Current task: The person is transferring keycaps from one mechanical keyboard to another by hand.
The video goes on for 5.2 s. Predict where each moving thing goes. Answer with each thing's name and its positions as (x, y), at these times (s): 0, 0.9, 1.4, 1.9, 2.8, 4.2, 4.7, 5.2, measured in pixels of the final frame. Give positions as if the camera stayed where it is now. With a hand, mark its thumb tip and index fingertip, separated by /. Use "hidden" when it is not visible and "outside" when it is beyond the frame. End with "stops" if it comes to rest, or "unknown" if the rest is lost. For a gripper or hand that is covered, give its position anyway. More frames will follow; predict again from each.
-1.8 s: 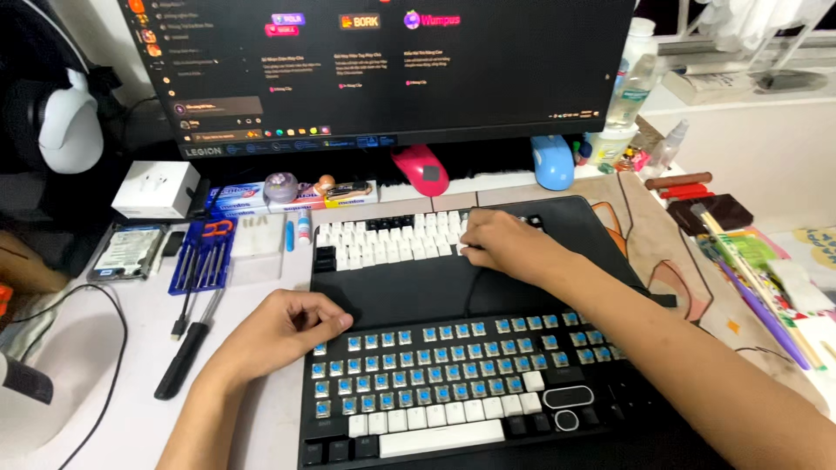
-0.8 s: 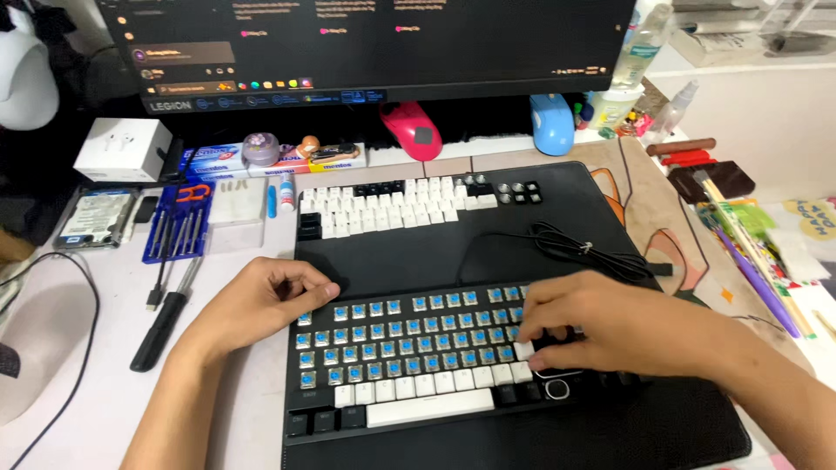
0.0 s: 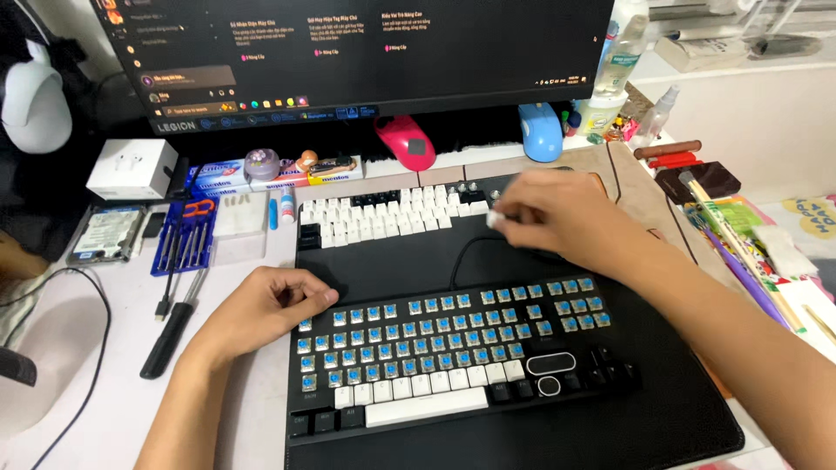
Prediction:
white keycap: (495, 219) (454, 221) stops
black Enter keycap: (545, 345) (545, 345) (544, 347) (544, 344) (486, 225) (473, 219) stops
left hand: (331, 302)/(339, 305) (332, 303)/(339, 305) (333, 297)/(335, 314) (328, 301)/(337, 305) (328, 303)/(337, 305) (328, 292)/(335, 308) (287, 388)/(300, 383) (310, 424)/(315, 397)
right hand: (502, 223)/(505, 217) (457, 220)/(453, 222) (539, 369)/(529, 354) (547, 366)/(547, 340) (485, 218)/(483, 219) (542, 309)/(531, 298) (557, 388)/(553, 355) (557, 373)/(555, 351)

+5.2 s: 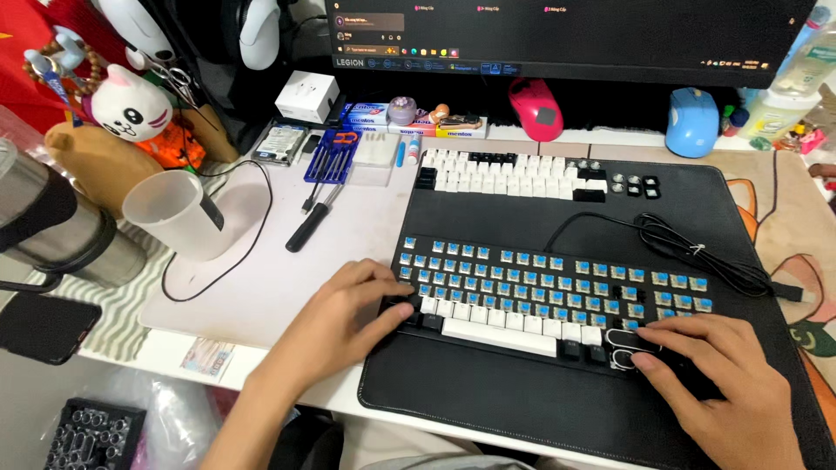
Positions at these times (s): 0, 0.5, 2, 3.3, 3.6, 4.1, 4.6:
black Shift keycap: (404, 303) (406, 303) (425, 198) stops
left hand: (405, 311)/(412, 295) (417, 310)/(409, 300) (424, 200)/(429, 190) (424, 195)/(408, 160) (404, 199)/(405, 193) (427, 315)/(428, 294) (430, 305)/(420, 308)

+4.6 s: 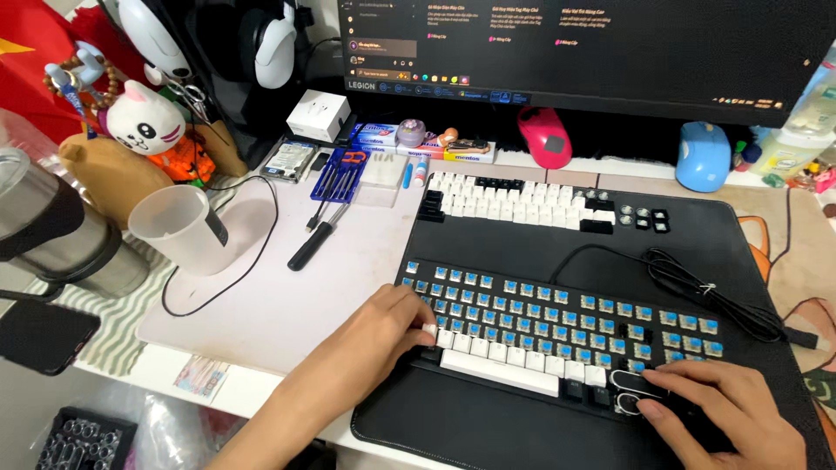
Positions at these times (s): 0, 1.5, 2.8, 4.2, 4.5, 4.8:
white keycap: (428, 333) (448, 217) stops
white keycap: (444, 339) (444, 339) (447, 339) (466, 219) stops
left hand: (430, 334)/(420, 336) (451, 223)/(451, 207) (449, 375)/(441, 324) (444, 372)/(436, 331) (443, 371)/(436, 330) (445, 368)/(445, 328)
right hand: (645, 400)/(645, 371) (645, 405)/(645, 377) (444, 351)/(449, 341) (467, 222)/(474, 223) (462, 220)/(473, 224) (443, 294)/(444, 306)

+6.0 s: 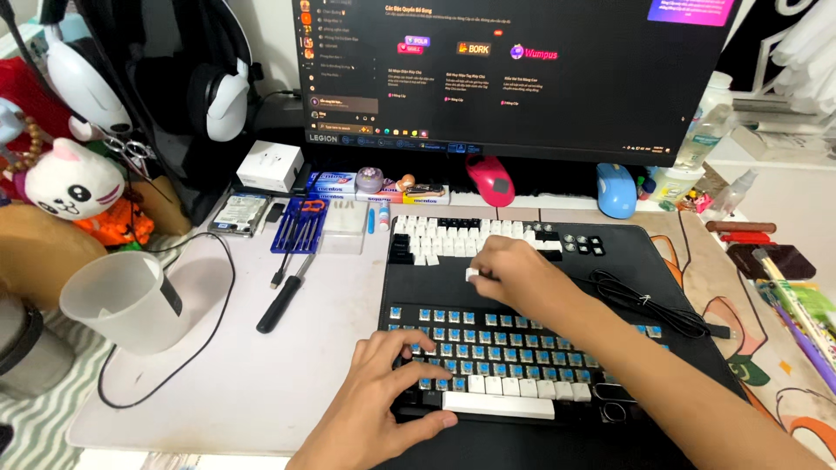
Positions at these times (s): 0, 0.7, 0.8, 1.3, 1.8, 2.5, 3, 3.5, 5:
white keycap: (472, 274) (445, 261) stops
white keycap: (492, 385) (492, 385) (492, 385) (477, 384) (477, 384) (468, 277) (457, 262) stops
white keycap: (528, 388) (528, 388) (528, 388) (528, 388) (528, 388) (528, 388) (528, 388) (528, 388) (479, 272)
right hand: (470, 285)/(475, 280) (445, 262)/(447, 263) (444, 261)/(445, 261) (481, 396)/(476, 392) (485, 396)/(482, 393) (470, 282)/(470, 275) (458, 264)/(458, 264) (487, 300)/(482, 299) (477, 274)/(480, 274)

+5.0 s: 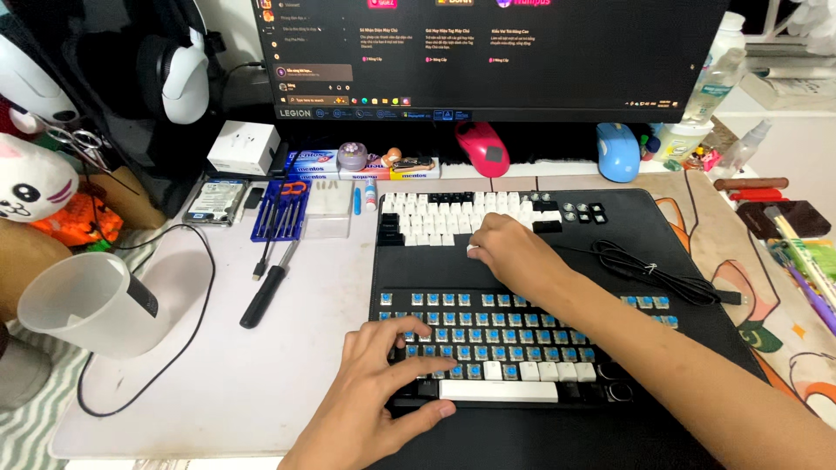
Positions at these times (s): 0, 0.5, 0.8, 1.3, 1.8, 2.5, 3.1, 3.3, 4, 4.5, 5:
white keycap: (492, 371) (492, 371) (492, 371) (493, 369) (470, 266) (463, 243) stops
white keycap: (529, 371) (529, 371) (529, 371) (529, 371) (529, 371) (529, 371) (529, 371) (529, 371) (531, 372) (507, 251) (484, 240)
right hand: (471, 251)/(475, 251) (481, 245)/(476, 238) (503, 376)/(494, 356) (500, 374)/(506, 365) (474, 275)/(480, 267) (463, 254)/(465, 237) (465, 247)/(464, 243) (465, 246)/(462, 235) (533, 383)/(534, 381) (509, 259)/(509, 253) (486, 244)/(486, 242)

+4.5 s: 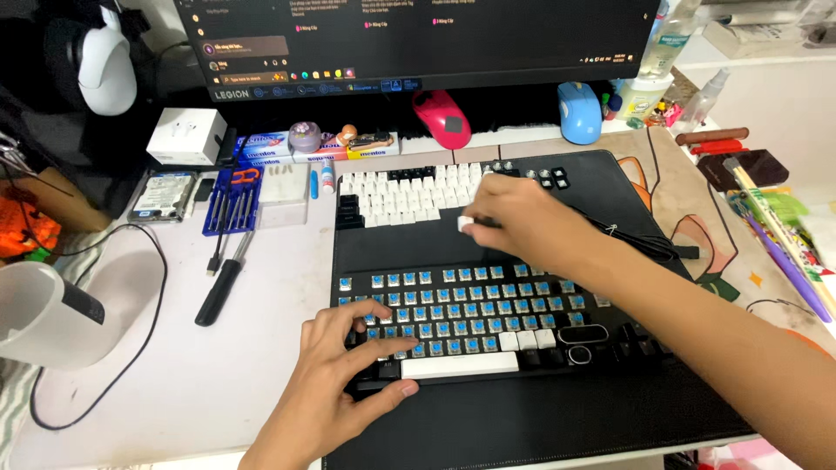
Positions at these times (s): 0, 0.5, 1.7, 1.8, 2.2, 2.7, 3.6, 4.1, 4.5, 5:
white keycap: (465, 223) (446, 214) stops
white keycap: (508, 341) (508, 341) (510, 341) (510, 341) (474, 218) (459, 213) stops
white keycap: (526, 339) (526, 339) (526, 339) (526, 339) (526, 339) (526, 339) (525, 339) (528, 340) (535, 328) (477, 211)
right hand: (467, 231)/(469, 225) (448, 217)/(449, 215) (522, 354)/(531, 342) (522, 351)/(528, 341) (482, 224)/(483, 218) (462, 219)/(461, 209) (536, 350)/(527, 347) (550, 356)/(538, 348) (542, 337)/(543, 327) (484, 216)/(478, 210)

